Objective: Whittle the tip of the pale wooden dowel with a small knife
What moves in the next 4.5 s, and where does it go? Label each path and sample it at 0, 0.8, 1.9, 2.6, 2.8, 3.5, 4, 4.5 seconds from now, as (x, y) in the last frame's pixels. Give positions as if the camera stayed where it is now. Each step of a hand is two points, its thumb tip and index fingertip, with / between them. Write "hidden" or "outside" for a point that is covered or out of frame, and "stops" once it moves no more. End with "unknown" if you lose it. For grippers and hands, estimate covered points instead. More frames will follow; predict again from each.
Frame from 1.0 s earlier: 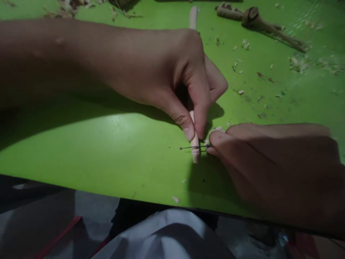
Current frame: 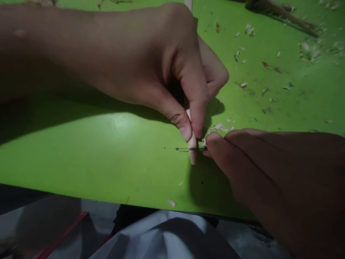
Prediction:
pale wooden dowel with carved tip: (189, 117) (190, 5) (198, 9) (191, 15) (188, 12) (192, 14) outside (192, 16)
small dark carving knife: (199, 149) hidden (203, 146) (209, 143) (208, 144) (207, 145) (210, 143) (211, 149)
left hand: (189, 142)/(206, 135) (199, 137)/(202, 138) (207, 138)/(206, 138) (197, 135)/(208, 140) (206, 140)/(208, 138) (209, 146)/(209, 139) (222, 153)/(208, 142) (202, 143)/(211, 141)

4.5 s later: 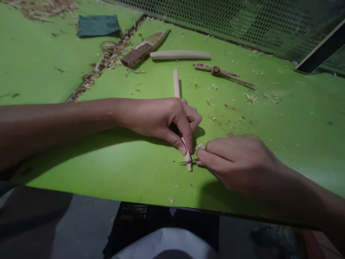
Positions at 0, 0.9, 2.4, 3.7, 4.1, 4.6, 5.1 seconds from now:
pale wooden dowel with carved tip: (177, 94) (184, 97) (187, 98) (181, 97) (178, 98) (178, 97) (148, 97)
small dark carving knife: (194, 161) (188, 163) (184, 161) (205, 136) (207, 128) (205, 128) (231, 104)
left hand: (188, 157)/(192, 156) (199, 154)/(192, 156) (193, 155)/(191, 157) (183, 156)/(185, 160) (175, 162)/(182, 165) (176, 164)/(187, 167) (197, 153)/(204, 160)
right hand: (205, 154)/(206, 166) (204, 170)/(191, 160) (195, 167)/(188, 165) (210, 136)/(206, 143) (211, 129)/(205, 135) (210, 129)/(205, 134) (231, 109)/(223, 116)

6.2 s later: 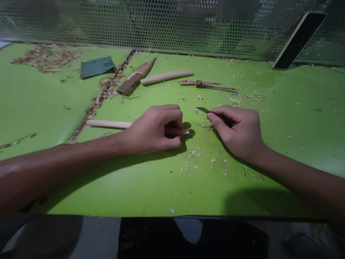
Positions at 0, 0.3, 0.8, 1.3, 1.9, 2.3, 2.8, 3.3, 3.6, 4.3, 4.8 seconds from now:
pale wooden dowel with carved tip: (124, 125) (123, 127) (122, 126) (130, 121) (128, 123) (129, 121) (128, 122) (126, 121) (124, 120) stops
small dark carving knife: (206, 111) (204, 110) (202, 76) (204, 84) (205, 87) (204, 86) (199, 88) (199, 115) (203, 109) (207, 95) (207, 93)
left hand: (179, 134)/(175, 134) (179, 136)/(175, 136) (179, 137)/(181, 134) (176, 137)/(177, 135) (176, 134)/(175, 131) (176, 130)/(179, 130) (182, 131)/(181, 131) (181, 129)/(177, 128) (180, 126)/(174, 127) (178, 122)/(174, 124) (177, 122)/(174, 124)
right hand: (207, 116)/(204, 122) (206, 115)/(204, 121) (199, 75)/(200, 90) (201, 88)/(202, 101) (200, 89)/(203, 101) (200, 90)/(203, 102) (196, 96)/(195, 101) (210, 127)/(208, 130) (207, 122)/(210, 125) (206, 106)/(204, 106) (206, 104)/(200, 104)

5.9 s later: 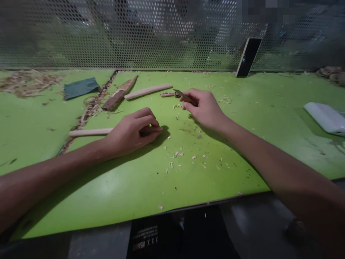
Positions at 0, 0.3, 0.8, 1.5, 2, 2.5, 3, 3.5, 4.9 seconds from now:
small dark carving knife: (185, 97) (184, 98) (182, 103) (185, 97) (195, 88) (194, 90) (193, 92) (191, 94) (179, 100)
left hand: (159, 130)/(157, 131) (159, 131)/(157, 132) (158, 130)/(157, 131) (159, 131)/(157, 132) (161, 135)/(165, 134) (159, 134)/(157, 135) (153, 131)/(155, 130) (157, 129)/(161, 129) (160, 128)/(164, 127)
right hand: (182, 104)/(179, 103) (181, 107)/(179, 106) (179, 111)/(181, 113) (182, 108)/(183, 109) (189, 94)/(184, 94) (191, 100)/(184, 95) (189, 101)/(184, 99) (187, 101)/(182, 99) (173, 100)/(175, 109)

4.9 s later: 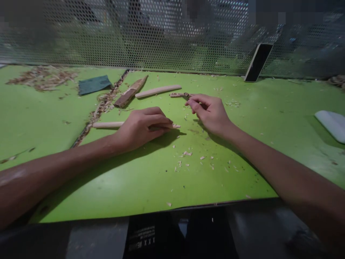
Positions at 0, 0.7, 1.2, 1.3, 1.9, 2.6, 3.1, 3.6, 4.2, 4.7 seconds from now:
pale wooden dowel with carved tip: (118, 125) (125, 122) (125, 122) (125, 122) (125, 122) (144, 110) stops
small dark carving knife: (191, 101) (178, 124) (176, 132) (177, 134) (176, 135) (176, 141) stops
left hand: (170, 127)/(174, 126) (172, 135)/(176, 135) (170, 135)/(174, 136) (170, 135)/(175, 136) (171, 136)/(175, 137) (171, 137)/(178, 140) stops
right hand: (185, 101)/(185, 109) (176, 125)/(181, 132) (179, 133)/(177, 136) (179, 132)/(178, 137) (178, 131)/(177, 137) (184, 134)/(185, 142) (182, 136)/(184, 143) (182, 136)/(184, 142) (188, 134)/(187, 143) (183, 136)/(186, 144)

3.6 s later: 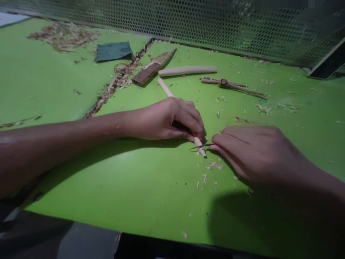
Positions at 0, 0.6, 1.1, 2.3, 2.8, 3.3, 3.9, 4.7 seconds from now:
pale wooden dowel with carved tip: (170, 94) (171, 94) (172, 94) (175, 90) (177, 89) stops
left hand: (195, 140)/(206, 144) (196, 141)/(205, 143) (196, 142)/(206, 144) (202, 138)/(200, 141) (200, 138)/(201, 142) (200, 141)/(201, 144) (197, 141)/(202, 143) (201, 143)/(202, 142)
right hand: (214, 143)/(213, 149) (223, 140)/(216, 151) (216, 142)/(216, 153) (224, 138)/(219, 150) (220, 138)/(214, 149) (213, 141)/(212, 153) stops

